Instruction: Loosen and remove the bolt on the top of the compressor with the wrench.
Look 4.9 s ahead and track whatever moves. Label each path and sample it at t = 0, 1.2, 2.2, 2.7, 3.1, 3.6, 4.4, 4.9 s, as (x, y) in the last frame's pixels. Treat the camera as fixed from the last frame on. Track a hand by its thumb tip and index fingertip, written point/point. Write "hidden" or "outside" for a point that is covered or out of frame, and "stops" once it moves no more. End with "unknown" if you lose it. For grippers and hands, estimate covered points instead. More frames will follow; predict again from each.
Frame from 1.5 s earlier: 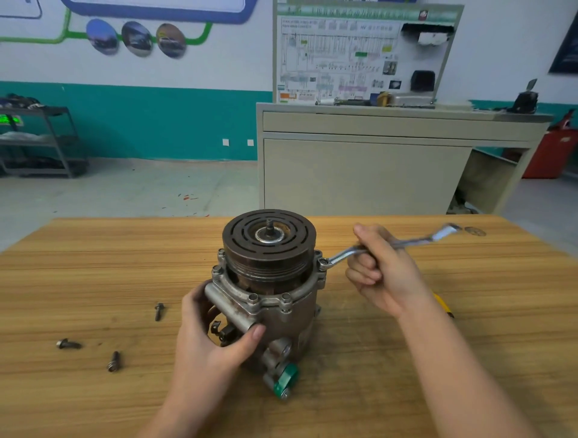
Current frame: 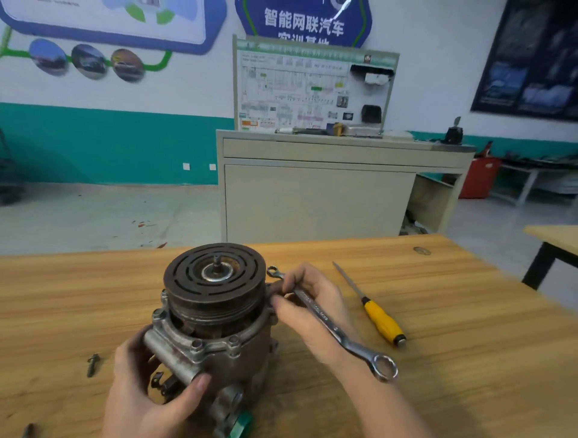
silver offset ring wrench: (327, 321) (307, 328) (316, 331) (310, 337) (302, 331) (304, 328) (306, 328) (330, 362)
short steel flange bolt: hidden (267, 296) (262, 293) (264, 304) (257, 294) (254, 292) (259, 293) (240, 318)
left hand: (209, 405)/(163, 322) (214, 392)/(165, 327) (213, 389)/(165, 326) (214, 389)/(163, 326) (213, 390)/(165, 324) (216, 388)/(167, 325) (216, 385)/(167, 324) (269, 336)/(251, 290)
right hand: (263, 307)/(278, 291) (260, 307)/(285, 290) (266, 303)/(298, 292) (268, 302)/(292, 295) (262, 302)/(294, 297) (264, 299)/(296, 290) (269, 301)/(297, 288) (261, 309)/(305, 301)

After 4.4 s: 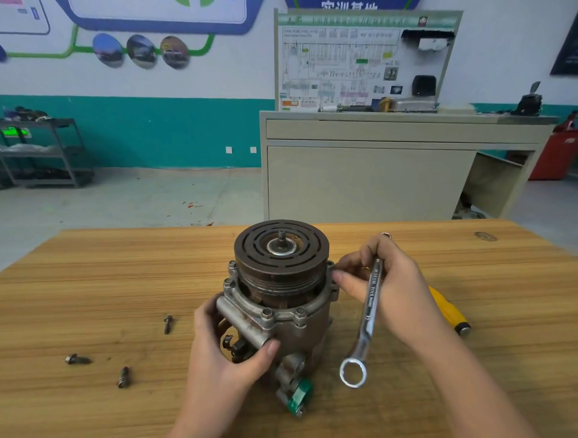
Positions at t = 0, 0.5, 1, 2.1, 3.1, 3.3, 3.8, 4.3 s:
silver offset ring wrench: (370, 307) (409, 341) (460, 371) (409, 421) (443, 355) (451, 327) (348, 254) (430, 248)
metal compressor with pulley: (280, 307) (281, 312) (281, 312) (277, 317) (272, 329) (272, 328) (272, 326) (270, 317)
short steel flange bolt: (331, 268) (333, 286) (111, 318) (61, 408) stops
short steel flange bolt: hidden hidden hidden hidden (325, 304) (324, 302) (331, 290) (326, 298)
left hand: (284, 352)/(235, 293) (348, 309)/(327, 264) (120, 313)/(123, 306) (289, 330)/(283, 245) (291, 331)/(234, 254) (290, 333)/(233, 253) (275, 341)/(224, 264) (263, 368)/(223, 263)
right hand: (330, 278)/(361, 266) (335, 284)/(380, 278) (418, 308)/(354, 356) (308, 327)/(296, 315) (404, 288)/(392, 291) (403, 285)/(421, 275) (324, 243)/(322, 244) (399, 218)/(415, 232)

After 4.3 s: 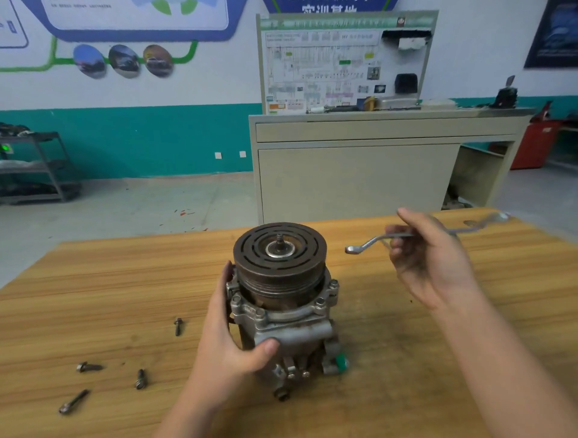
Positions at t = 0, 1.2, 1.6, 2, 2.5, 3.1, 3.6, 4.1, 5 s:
silver offset ring wrench: (424, 234) (348, 242) (416, 267) (445, 280) (401, 320) (447, 243) (424, 290) (362, 240) (387, 248)
metal compressor with pulley: (283, 307) (281, 316) (287, 323) (292, 323) (294, 304) (293, 302) (290, 301) stops
short steel flange bolt: (333, 285) (332, 279) (335, 291) (337, 283) (334, 271) (331, 258) (328, 275) (325, 257) (330, 274)
left hand: (283, 351)/(234, 260) (295, 343)/(227, 269) (310, 358)/(234, 274) (312, 347)/(243, 285) (303, 319)/(247, 257) (319, 330)/(242, 243) (290, 309)/(250, 251) (293, 310)/(232, 250) (288, 312)/(238, 248)
right hand: (394, 208)/(410, 220) (326, 214)/(346, 240) (393, 231)/(393, 251) (402, 240)/(386, 268) (378, 252)/(352, 280) (423, 223)/(421, 230) (379, 272)/(362, 266) (373, 226)/(363, 236) (393, 233)/(377, 248)

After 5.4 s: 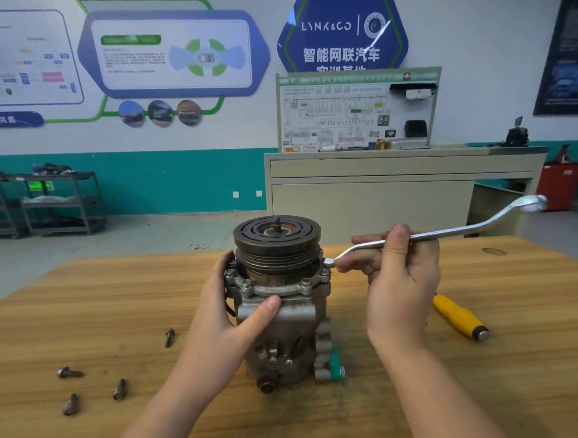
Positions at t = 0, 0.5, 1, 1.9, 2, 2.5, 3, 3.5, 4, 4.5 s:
silver offset ring wrench: (429, 235) (386, 309) (393, 251) (389, 241) (414, 243) (356, 315) (416, 243) (391, 306) (426, 234) (370, 301)
right hand: (406, 222)/(392, 229) (349, 266)/(332, 266) (395, 234)/(382, 237) (389, 226)/(373, 233) (409, 226)/(387, 233) (328, 271)/(320, 273) (409, 226)/(391, 230) (339, 262)/(327, 271) (406, 219)/(389, 226) (329, 268)/(324, 272)

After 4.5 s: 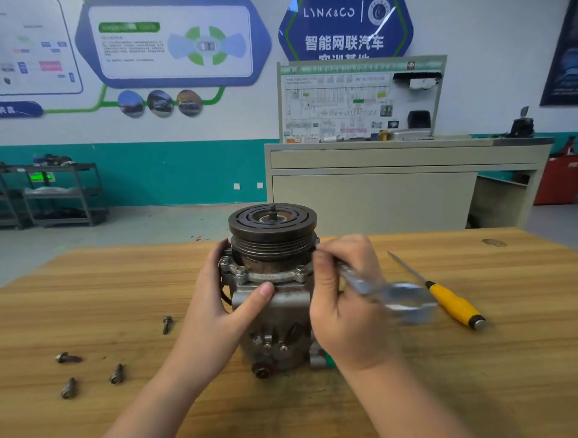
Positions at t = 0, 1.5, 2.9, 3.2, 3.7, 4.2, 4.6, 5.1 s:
silver offset ring wrench: (363, 285) (402, 264) (384, 287) (393, 288) (391, 292) (396, 293) (384, 287) (382, 291)
right hand: (322, 252)/(318, 257) (349, 218)/(354, 233) (324, 255)/(315, 251) (326, 250)/(315, 248) (326, 252)/(314, 247) (324, 250)/(317, 243) (322, 252)/(316, 251) (321, 253)/(314, 250)

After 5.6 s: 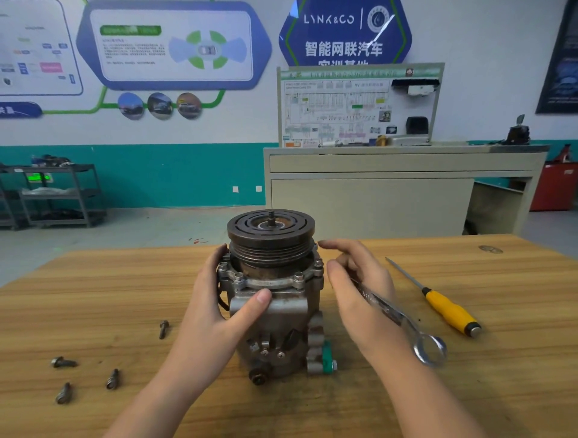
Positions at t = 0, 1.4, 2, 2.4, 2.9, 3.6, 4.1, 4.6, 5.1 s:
silver offset ring wrench: (387, 307) (398, 275) (408, 261) (405, 320) (429, 298) (411, 302) (434, 249) (402, 280) (395, 276)
metal compressor with pulley: (272, 292) (273, 293) (272, 292) (271, 288) (271, 288) (257, 293) (244, 307) (229, 313) (246, 306)
short steel flange bolt: (318, 261) (319, 259) (327, 254) (300, 262) (186, 309) (57, 363) stops
left hand: (266, 296)/(230, 238) (265, 298)/(230, 239) (261, 280)/(216, 241) (297, 288)/(313, 286) (101, 327)/(91, 322) (274, 281)/(270, 229) (279, 288)/(193, 238) (262, 297)/(195, 257) (269, 307)/(206, 243)
right hand: (321, 261)/(316, 248) (317, 261)/(330, 255) (319, 244)/(322, 244) (290, 275)/(292, 258) (358, 225)/(341, 248) (337, 267)/(348, 245) (393, 237)/(393, 231) (352, 241)/(330, 218) (345, 222)/(346, 193)

